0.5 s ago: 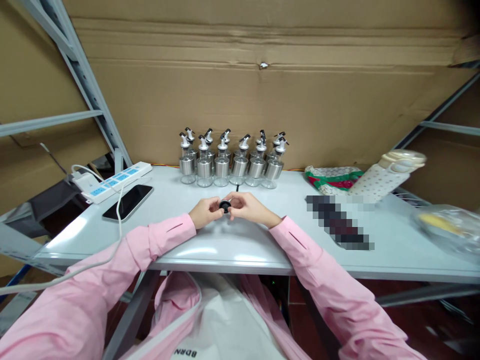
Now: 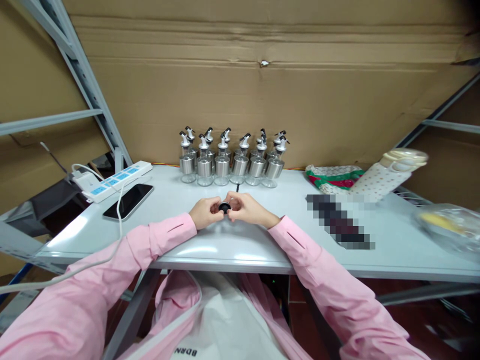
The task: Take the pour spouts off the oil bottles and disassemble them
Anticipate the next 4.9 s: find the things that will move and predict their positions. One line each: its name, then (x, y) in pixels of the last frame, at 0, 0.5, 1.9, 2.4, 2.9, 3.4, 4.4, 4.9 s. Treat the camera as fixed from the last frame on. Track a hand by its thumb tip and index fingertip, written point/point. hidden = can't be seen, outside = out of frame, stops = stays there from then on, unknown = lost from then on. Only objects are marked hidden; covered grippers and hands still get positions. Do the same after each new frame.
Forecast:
silver and black pour spout: (224, 208) (223, 208) (223, 198) stops
small black spout lever: (237, 187) (237, 187) (237, 187) (237, 187) (238, 194) (230, 184) (227, 189) (225, 188)
left hand: (222, 214)/(217, 212) (221, 214)/(217, 212) (224, 208)/(223, 197) (221, 207)/(225, 202) stops
right hand: (230, 214)/(228, 209) (228, 214)/(228, 209) (227, 206)/(231, 204) (244, 182)/(239, 180) (245, 194)/(239, 198) (236, 187)/(232, 186) (232, 193)/(231, 193) (231, 195)/(231, 194)

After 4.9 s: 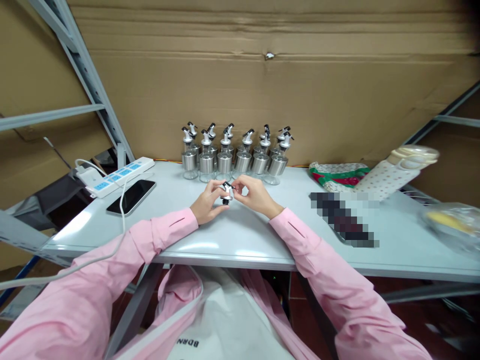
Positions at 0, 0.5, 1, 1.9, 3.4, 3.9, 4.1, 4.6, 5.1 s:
small black spout lever: (228, 185) (227, 186) (227, 188) (225, 191) (223, 195) (226, 182) (221, 180) (218, 186) (218, 186)
left hand: (228, 207)/(228, 197) (226, 206)/(228, 198) (226, 208)/(228, 200) (226, 210)/(227, 202) (226, 205)/(225, 196) (226, 203)/(225, 198) (225, 204)/(231, 193) (220, 190)/(219, 184) (218, 189)/(219, 186)
right hand: (234, 191)/(234, 191) (235, 194)/(233, 192) (232, 198)/(233, 200) (225, 206)/(232, 207) (225, 197)/(233, 203) (226, 199)/(228, 192) (230, 195)/(226, 185) (232, 197)/(225, 186) (227, 204)/(225, 186)

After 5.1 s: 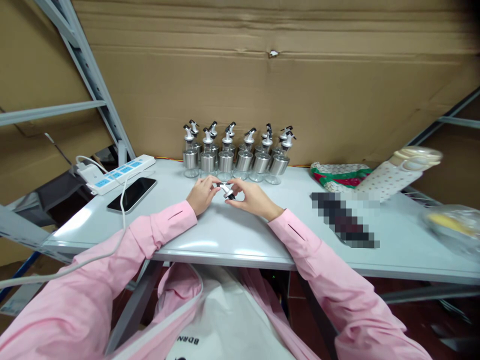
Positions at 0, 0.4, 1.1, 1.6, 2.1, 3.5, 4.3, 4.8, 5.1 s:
silver and black pour spout: (229, 192) (229, 193) (227, 189) (228, 192) (230, 195) (232, 206) (214, 188) (226, 157) (230, 157)
small black spout lever: (220, 185) (220, 187) (217, 185) (219, 187) (222, 190) (227, 199) (224, 169) (221, 143) (223, 143)
left hand: (220, 188)/(220, 185) (223, 192)/(223, 186) (221, 188)/(219, 184) (223, 191)/(220, 187) (223, 193)/(222, 190) (228, 201)/(230, 199) (213, 180)/(212, 179) (224, 141)/(221, 142) (226, 144)/(223, 144)
right hand: (228, 202)/(226, 185) (229, 202)/(228, 191) (229, 198)/(226, 183) (225, 201)/(223, 189) (226, 203)/(226, 193) (256, 138)/(248, 134) unknown

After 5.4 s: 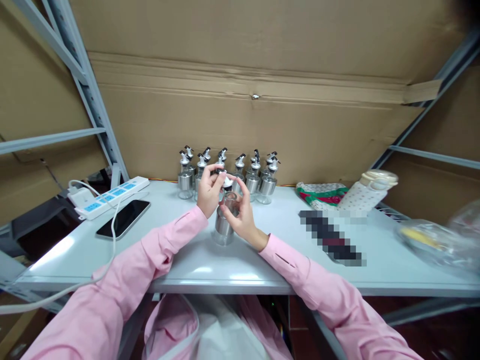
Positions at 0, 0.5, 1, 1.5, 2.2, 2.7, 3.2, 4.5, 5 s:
silver and black pour spout: (227, 183) (232, 189) (232, 191) (231, 194) (230, 194) (245, 177) (240, 164) stops
small black spout lever: (221, 171) (229, 176) (232, 180) (232, 183) (231, 184) hidden hidden hidden hidden
glass oil bottle with steel sleeve: (225, 219) (224, 222) (228, 222) (223, 225) (222, 222) (242, 200) (235, 187) (236, 183) (236, 183)
left hand: (227, 173)/(222, 170) (231, 177)/(229, 173) (240, 233)/(229, 183) (235, 232)/(230, 187) (232, 225)/(230, 186) (230, 229)/(239, 206) (229, 223)/(227, 201) (202, 186)/(185, 167) (199, 189)/(176, 175)
right hand: (223, 206)/(237, 179) (223, 207)/(234, 184) (222, 209)/(236, 191) (227, 208)/(236, 196) (230, 204)/(230, 195) (236, 193)/(245, 171) (245, 197)/(234, 180) (233, 210)/(229, 203) (232, 210)/(227, 205)

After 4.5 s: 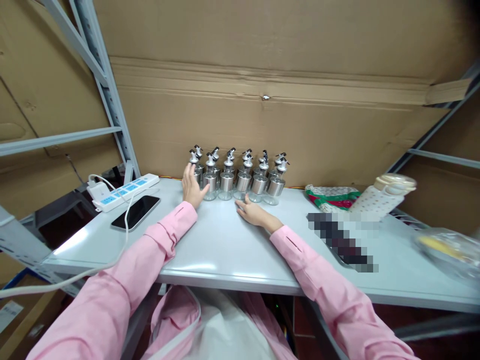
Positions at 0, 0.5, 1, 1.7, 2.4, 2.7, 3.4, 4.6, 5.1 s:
glass oil bottle with steel sleeve: (195, 178) (194, 180) (200, 187) (217, 206) (229, 231) (230, 230) (228, 230) (223, 232) (204, 209)
silver and black pour spout: (193, 158) (194, 158) (201, 165) (218, 180) (237, 200) (239, 199) (239, 201) (235, 194) (201, 170)
small black spout lever: hidden hidden hidden (216, 171) (237, 192) (238, 190) (242, 190) (239, 182) (199, 163)
left hand: (209, 184)/(194, 165) (206, 187)/(185, 172) unknown
right hand: (239, 209)/(235, 202) (238, 209)/(234, 204) (239, 207)/(236, 203) (224, 208)/(225, 192) (237, 240)/(216, 230) (237, 239)/(218, 230) (230, 239)/(220, 232) (223, 239)/(214, 229) (220, 214)/(219, 206)

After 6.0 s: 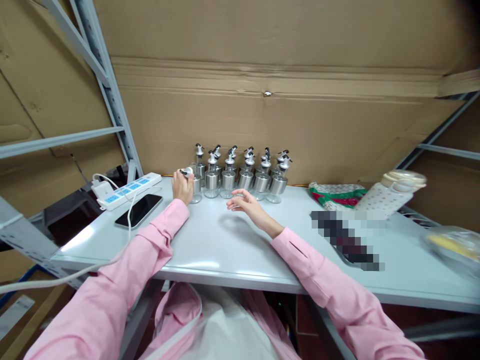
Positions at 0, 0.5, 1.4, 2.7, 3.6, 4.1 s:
silver and black pour spout: (188, 173) (191, 173) (224, 202) (227, 207) (232, 223) (227, 218)
small black spout lever: (184, 173) (188, 170) (228, 195) (235, 203) (238, 202) (241, 207)
left hand: (191, 172)/(187, 172) (194, 174)/(189, 174) (226, 202)/(222, 200) (235, 215)/(221, 209) (239, 230)/(232, 228) (235, 221)/(217, 224)
right hand: (232, 198)/(234, 195) (232, 198)/(234, 195) (233, 198)/(232, 195) (230, 208)/(230, 202) (240, 199)/(240, 211) (244, 203)/(247, 209)

